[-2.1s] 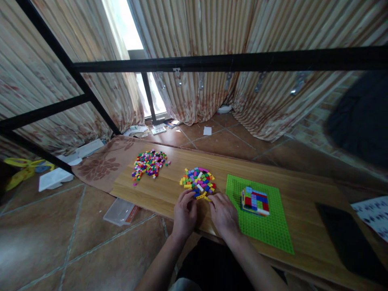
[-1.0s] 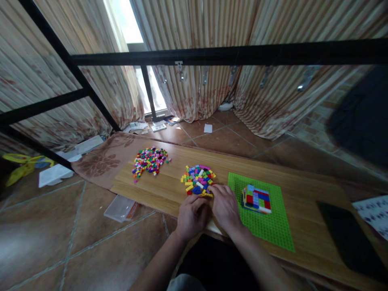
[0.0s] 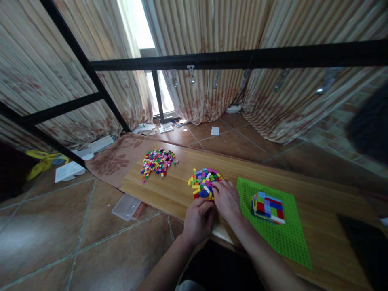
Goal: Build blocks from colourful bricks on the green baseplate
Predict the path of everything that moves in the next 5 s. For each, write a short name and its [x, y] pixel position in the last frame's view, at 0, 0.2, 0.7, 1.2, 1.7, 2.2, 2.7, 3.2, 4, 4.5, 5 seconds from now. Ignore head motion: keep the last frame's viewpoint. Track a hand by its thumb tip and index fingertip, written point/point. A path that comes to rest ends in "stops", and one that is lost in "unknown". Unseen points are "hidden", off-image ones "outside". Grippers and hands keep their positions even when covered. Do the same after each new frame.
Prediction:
right hand: [213, 187]/[211, 185] [210, 187]/[205, 184] [211, 190]/[201, 188] [201, 189]/[200, 189] [202, 185]/[200, 189] [221, 181]/[216, 177] [212, 180]/[208, 180] [214, 170]/[211, 171] [205, 170]/[196, 165] [196, 177]/[185, 177] [197, 187]/[182, 186]

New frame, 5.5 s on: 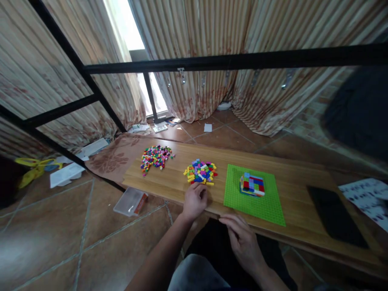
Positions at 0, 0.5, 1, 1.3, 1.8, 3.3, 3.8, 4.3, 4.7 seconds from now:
left hand: [205, 192]/[209, 191] [207, 188]/[210, 187] [209, 184]/[210, 182] [209, 184]/[209, 183] [208, 186]/[211, 183] [199, 184]/[204, 185] [199, 183]/[204, 184] [201, 184]/[205, 182] [189, 192]/[190, 188]
right hand: [229, 226]/[217, 221] [242, 242]/[231, 239] [248, 257]/[237, 253] [243, 253]/[233, 250] [240, 253]/[228, 251] [206, 176]/[203, 174] [207, 174]/[204, 175] [214, 175]/[213, 173] [218, 179]/[214, 177]

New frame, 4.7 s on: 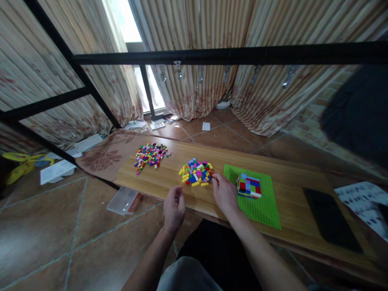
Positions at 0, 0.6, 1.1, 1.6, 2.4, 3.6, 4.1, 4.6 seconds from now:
long yellow brick: [204, 184] [204, 184] [199, 190] [200, 190] [254, 174] [250, 175] stops
left hand: [184, 193]/[185, 189] [194, 189]/[195, 183] [194, 189]/[197, 187] [193, 190]/[198, 183] [240, 170]/[241, 168] [251, 175]/[251, 170] stops
right hand: [214, 181]/[210, 178] [205, 186]/[202, 186] [203, 191]/[198, 192] [205, 191]/[198, 191] [263, 175]/[254, 173] [255, 176]/[249, 174] stops

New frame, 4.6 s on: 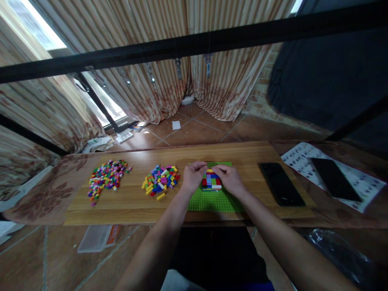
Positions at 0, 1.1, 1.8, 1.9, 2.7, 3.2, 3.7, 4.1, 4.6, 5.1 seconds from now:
long yellow brick: [161, 196] [161, 196] [161, 196] [158, 200] [168, 212] [170, 212] [166, 203] [166, 199] [166, 196] [166, 196]
blue brick: hidden hidden hidden hidden hidden hidden hidden hidden [164, 200] [188, 220]
left hand: [208, 168]/[208, 166] [186, 195]/[188, 193] [163, 221]/[166, 217] [163, 220]/[166, 216] [167, 213]/[168, 208] [168, 215]/[170, 211] [148, 205]/[152, 199] [150, 201]/[153, 195] [152, 198]/[153, 194] [157, 191]/[155, 188]
right hand: [213, 169]/[210, 171] [225, 192]/[219, 189] [163, 199]/[158, 201] [164, 198]/[160, 201] [172, 213]/[165, 212] [173, 216]/[169, 213] [170, 204]/[166, 204] [161, 195]/[158, 193] [166, 202]/[163, 202] [192, 219]/[186, 218]

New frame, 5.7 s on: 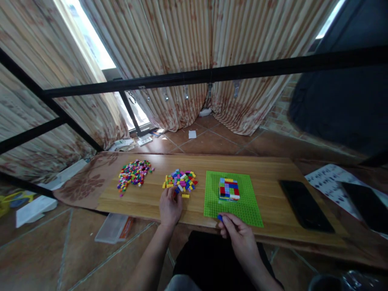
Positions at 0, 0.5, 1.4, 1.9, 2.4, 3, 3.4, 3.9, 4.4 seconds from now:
blue brick: [220, 217] [213, 218] [187, 193] hidden hidden hidden [193, 194] stops
long white brick: hidden hidden hidden [179, 189] [179, 188] [187, 199] [196, 203] [234, 188] [229, 181]
left hand: [179, 194]/[178, 188] [179, 195]/[179, 188] [174, 197]/[178, 188] [170, 197]/[173, 186] [169, 197]/[173, 187] [177, 198]/[178, 192] [192, 203]/[193, 200] [211, 189]/[212, 184] [224, 177]/[228, 174]
right hand: [223, 217]/[217, 215] [211, 221]/[208, 215] [190, 193]/[185, 191] [182, 191]/[180, 188] [182, 189]/[182, 190] [191, 202]/[188, 203] [199, 206]/[197, 203] [237, 190]/[234, 190] [234, 181]/[230, 182]

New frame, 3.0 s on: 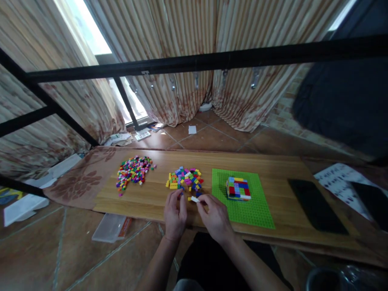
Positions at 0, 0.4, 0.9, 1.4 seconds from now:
long white brick: [195, 199] [206, 204] [248, 188] [240, 180]
left hand: [184, 198]/[184, 191] [201, 204]/[202, 200] [223, 189]/[222, 183] [235, 176]/[238, 172]
right hand: [199, 202]/[197, 203] [210, 207]/[207, 203] [252, 191]/[247, 190] [246, 181]/[241, 181]

